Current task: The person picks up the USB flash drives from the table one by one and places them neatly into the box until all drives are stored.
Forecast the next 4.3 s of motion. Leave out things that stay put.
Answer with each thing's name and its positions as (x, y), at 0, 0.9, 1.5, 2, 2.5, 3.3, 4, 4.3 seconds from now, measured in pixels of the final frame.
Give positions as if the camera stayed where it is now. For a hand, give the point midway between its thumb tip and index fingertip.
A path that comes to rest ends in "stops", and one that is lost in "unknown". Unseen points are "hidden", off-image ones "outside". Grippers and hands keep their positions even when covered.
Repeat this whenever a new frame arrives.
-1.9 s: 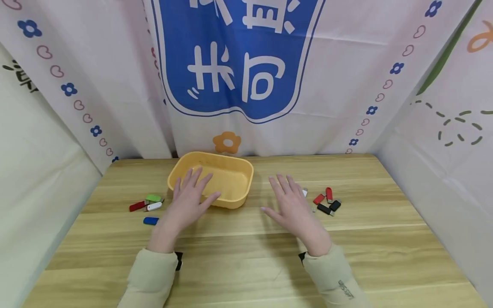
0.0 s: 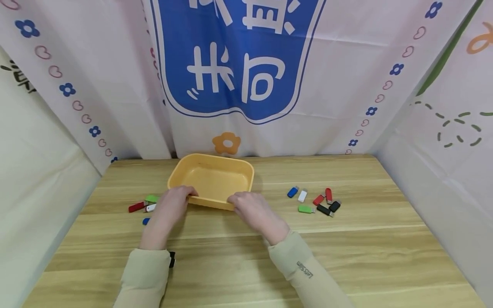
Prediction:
yellow plastic box: (211, 181) (219, 186) (227, 188) (233, 190) (237, 191) (241, 192) stops
left hand: (187, 196) (196, 205) (206, 209) (214, 211) (220, 213) (224, 215) (225, 216) (220, 216)
right hand: (225, 204) (234, 210) (245, 213) (250, 214) (254, 216) stops

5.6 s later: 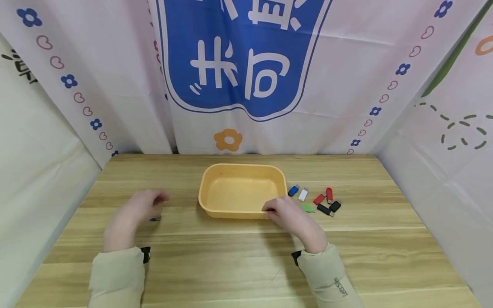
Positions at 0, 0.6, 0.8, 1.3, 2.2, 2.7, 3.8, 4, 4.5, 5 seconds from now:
blue USB flash drive: (155, 219) (152, 217) (153, 216) (157, 213) (188, 187) (206, 184) (224, 181) (224, 184) (224, 189) (226, 189)
left hand: (159, 206) (147, 215) (145, 215) (148, 213) (180, 187) (198, 184) (217, 182) (218, 184) (216, 188) (214, 185)

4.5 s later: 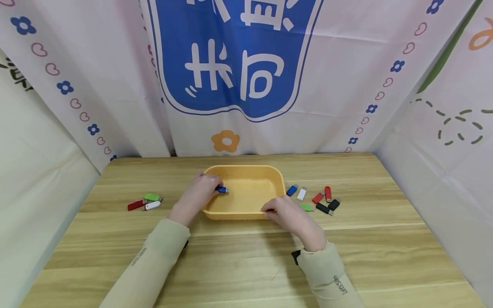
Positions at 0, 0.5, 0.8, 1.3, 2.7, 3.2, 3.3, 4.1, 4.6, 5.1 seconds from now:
left hand: (214, 190) (212, 187) (211, 186) (212, 186) (176, 183) (142, 189) (137, 192) (129, 203) stops

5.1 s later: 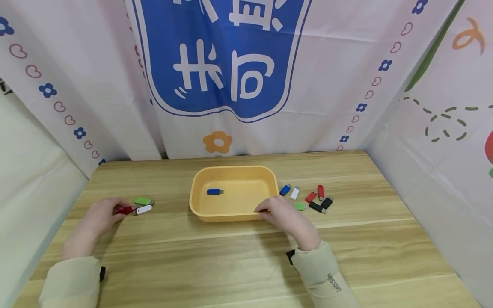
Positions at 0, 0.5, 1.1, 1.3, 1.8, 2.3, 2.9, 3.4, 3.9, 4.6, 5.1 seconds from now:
dark red USB flash drive: (126, 210) (137, 197) (170, 190) (177, 191) (195, 192) (208, 192) (215, 195) stops
left hand: (121, 211) (131, 197) (163, 191) (170, 191) (188, 193) (202, 192) (209, 196) (210, 199) (207, 202) (205, 200) (205, 198)

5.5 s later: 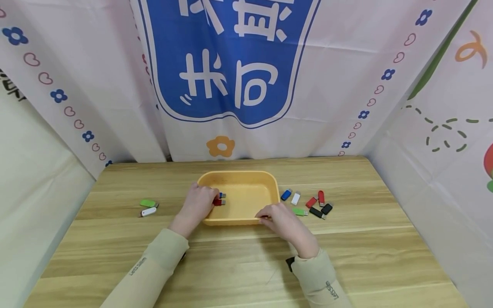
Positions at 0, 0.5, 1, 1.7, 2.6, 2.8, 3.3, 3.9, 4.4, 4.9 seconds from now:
green USB flash drive: (148, 203) (148, 203) (148, 203) (148, 203) (148, 203) (148, 203) (148, 204) (149, 198) (169, 191) (188, 194)
left hand: (207, 201) (207, 201) (208, 199) (182, 186) (139, 202) (140, 202) (141, 202) (140, 198) (158, 191) (178, 194)

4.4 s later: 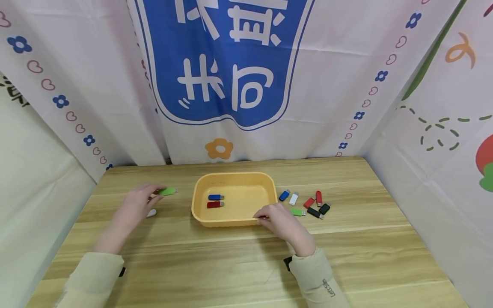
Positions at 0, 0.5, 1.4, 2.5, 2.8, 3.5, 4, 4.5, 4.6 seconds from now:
green USB flash drive: (168, 192) (186, 195) (205, 201) (213, 206) (214, 209) stops
left hand: (157, 193) (177, 195) (194, 200) (203, 206) stops

